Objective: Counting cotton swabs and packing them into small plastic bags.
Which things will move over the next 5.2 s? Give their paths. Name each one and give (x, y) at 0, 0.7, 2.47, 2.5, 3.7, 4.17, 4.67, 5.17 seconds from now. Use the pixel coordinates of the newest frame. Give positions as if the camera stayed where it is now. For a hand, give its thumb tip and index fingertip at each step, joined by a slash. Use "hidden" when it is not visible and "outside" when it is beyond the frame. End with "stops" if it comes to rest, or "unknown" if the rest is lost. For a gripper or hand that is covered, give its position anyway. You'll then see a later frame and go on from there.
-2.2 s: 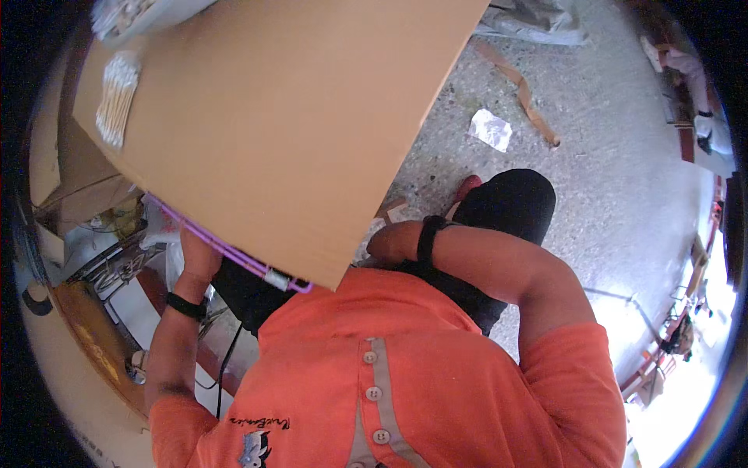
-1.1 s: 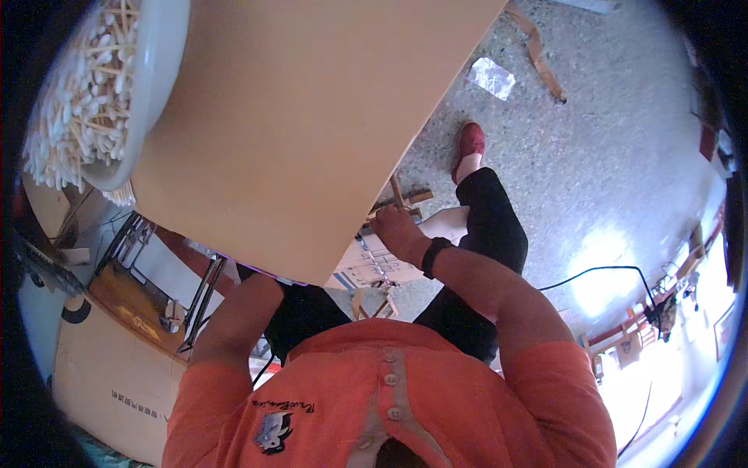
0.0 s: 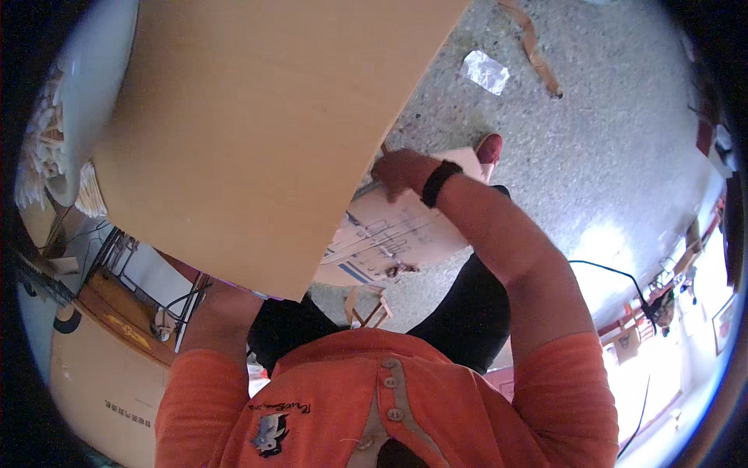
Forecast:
printed flattened cardboard piece: (392, 225) (417, 196) (416, 187) stops
floral fabric strap: (395, 268) (414, 246) (419, 246) (419, 245) (425, 235) (425, 230) (406, 230) (432, 236)
left hand: (331, 233)/(336, 215) (348, 197)/(341, 182) (400, 241)/(404, 235) (401, 240)/(404, 235) (417, 264)/(412, 263) (398, 296)/(396, 295) (416, 239)/(415, 244) (433, 231)/(427, 241)
right hand: (397, 203)/(385, 182) (429, 245)/(431, 245) (433, 244)/(434, 245) (434, 244)/(437, 245) (433, 238)/(435, 238) (431, 233)/(431, 232) (428, 236)/(427, 235) (435, 246)/(435, 243)

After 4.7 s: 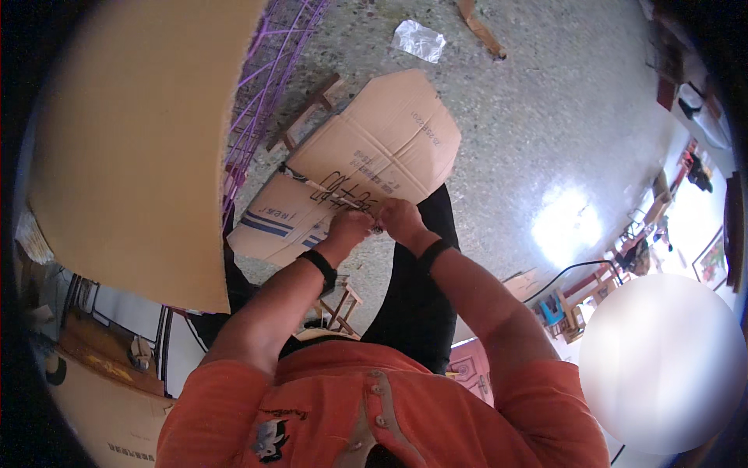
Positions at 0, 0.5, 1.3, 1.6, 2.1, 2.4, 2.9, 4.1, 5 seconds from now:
printed flattened cardboard piece: (354, 167) (354, 167) (354, 167) (354, 167) (354, 167) (383, 182) (384, 211) (378, 188) (378, 186)
floral fabric strap: (372, 214) (399, 219) (373, 213) (357, 236) (352, 201) (356, 201) (345, 216) (327, 195) (329, 190)
gray rectangular panel: hidden hidden hidden hidden hidden hidden (353, 144) (507, 43) (498, 5)
left hand: (384, 223)/(383, 228) (400, 213)/(394, 224) (381, 215)/(384, 221) (358, 241)/(366, 254) (290, 191)/(285, 183) (299, 193)/(291, 180) (314, 214)/(310, 212) (300, 188)/(295, 189) (308, 183)/(309, 161)
right hand: (395, 218)/(395, 217) (405, 228)/(404, 226) (413, 233)/(410, 234) (394, 233)/(383, 218) (393, 172)/(390, 158) (407, 111)/(401, 79) (380, 127)/(373, 94) (566, 94)/(557, 91) (518, 62)/(523, 62)

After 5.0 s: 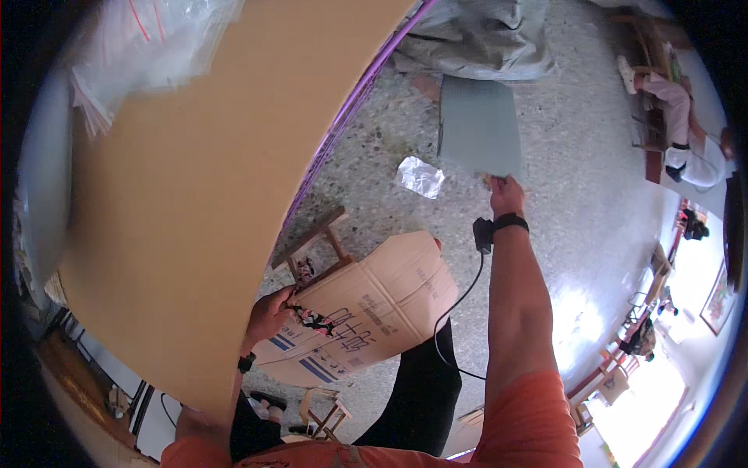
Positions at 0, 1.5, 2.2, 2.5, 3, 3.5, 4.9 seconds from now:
printed flattened cardboard piece: (360, 310) (388, 363) hidden hidden hidden hidden hidden
floral fabric strap: (311, 316) hidden (325, 309) (325, 309) hidden hidden hidden
gray rectangular panel: (479, 126) hidden (463, 126) stops
small wooden folding stool: (316, 248) hidden (329, 309) (322, 305) (322, 305) hidden hidden
left hand: (291, 309)/(294, 287) (308, 360)/(317, 351) (312, 336)/(320, 330) (314, 331)/(322, 325) (288, 309)/(288, 302) (187, 385)/(189, 369) (101, 261)/(96, 244)
right hand: (498, 183)/(502, 182) (399, 323)/(400, 318) (361, 296)/(357, 280) (340, 257)/(346, 241) (352, 326)/(349, 302) (202, 317)/(202, 291) unknown

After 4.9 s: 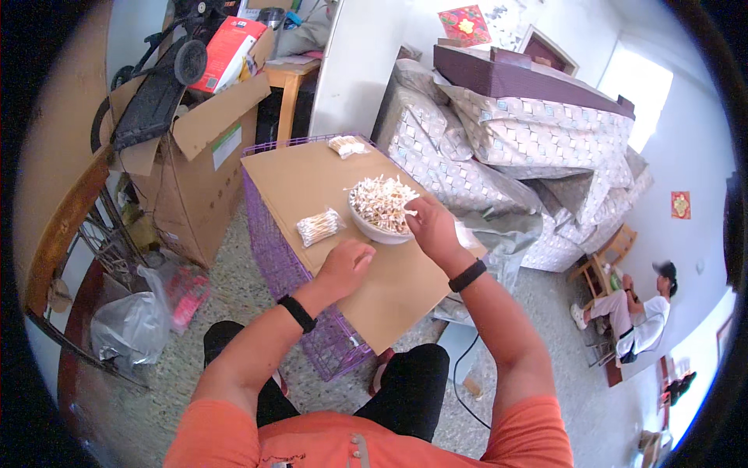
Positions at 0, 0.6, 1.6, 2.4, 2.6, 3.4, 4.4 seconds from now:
wooden cotton swab: (410, 212) (390, 202) (388, 263) (373, 279) (378, 279) (367, 268) (373, 273)
left hand: (366, 259)/(369, 254) (366, 256)/(367, 252) (367, 257)/(375, 252) (372, 280)/(375, 278) (374, 280)/(376, 278) (366, 273)/(364, 277) (375, 273)/(381, 272)
right hand: (409, 219)/(410, 211) (391, 205)/(392, 200) (403, 273)/(401, 268) (385, 287)/(389, 284) (390, 285)/(395, 283) (376, 287)/(380, 277) (382, 284)/(383, 283)

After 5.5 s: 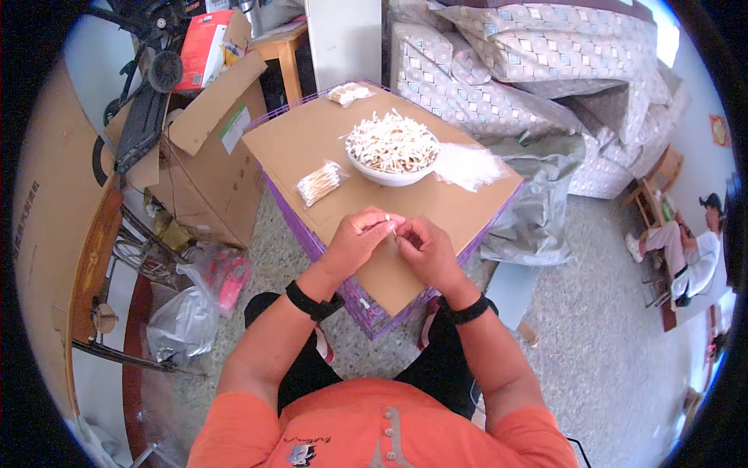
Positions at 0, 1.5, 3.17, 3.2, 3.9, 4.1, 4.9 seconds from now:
left hand: (390, 226)/(399, 224) (378, 232)/(375, 227) (374, 227)/(382, 221) (374, 228)/(382, 222) (385, 244)/(387, 240) (385, 240)/(389, 236) (379, 230)/(385, 227)
right hand: (400, 241)/(403, 234) (398, 161)/(394, 159) (400, 238)/(406, 236) (400, 238)/(405, 237) (398, 243)/(403, 238) (398, 241)/(401, 237) (392, 248)/(398, 242)

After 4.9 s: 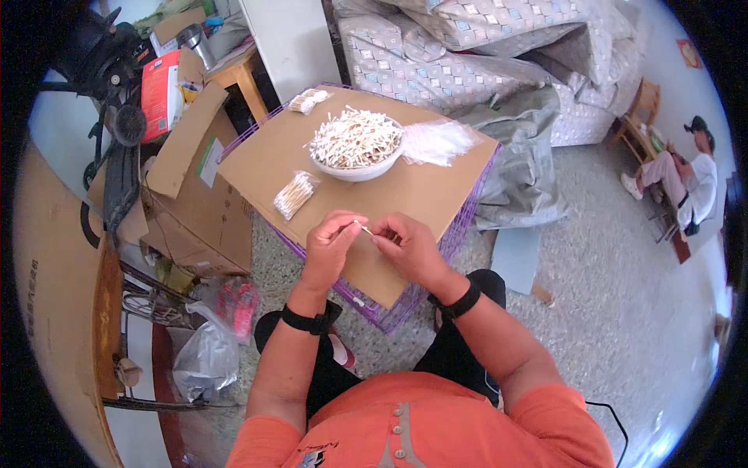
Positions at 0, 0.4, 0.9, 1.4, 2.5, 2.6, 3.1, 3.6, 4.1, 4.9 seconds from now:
wooden cotton swab: hidden (354, 224) (354, 224) hidden (370, 241) (372, 254) (369, 316) (362, 341) (363, 334) (369, 315)
wooden cotton swab: (366, 229) (367, 224) (356, 213) hidden (373, 239) (375, 253) (375, 315) (366, 342) (365, 336) (373, 313)
left hand: (359, 227)/(364, 222) (346, 219)/(353, 209) (325, 210)/(327, 193) (341, 214)/(339, 193) (365, 243)/(390, 234) (367, 256)/(394, 248) (347, 314)/(384, 298) (361, 344)/(381, 340) (361, 342)/(382, 340) (342, 309)/(380, 299)
right hand: (376, 241)/(382, 235) (381, 237)/(384, 232) (371, 216)/(371, 214) (360, 223)/(366, 216) (378, 259)/(368, 253) (382, 273)/(376, 265) (383, 329)/(382, 323) (370, 358)/(367, 350) (367, 355)/(358, 339) (376, 330)/(372, 324)

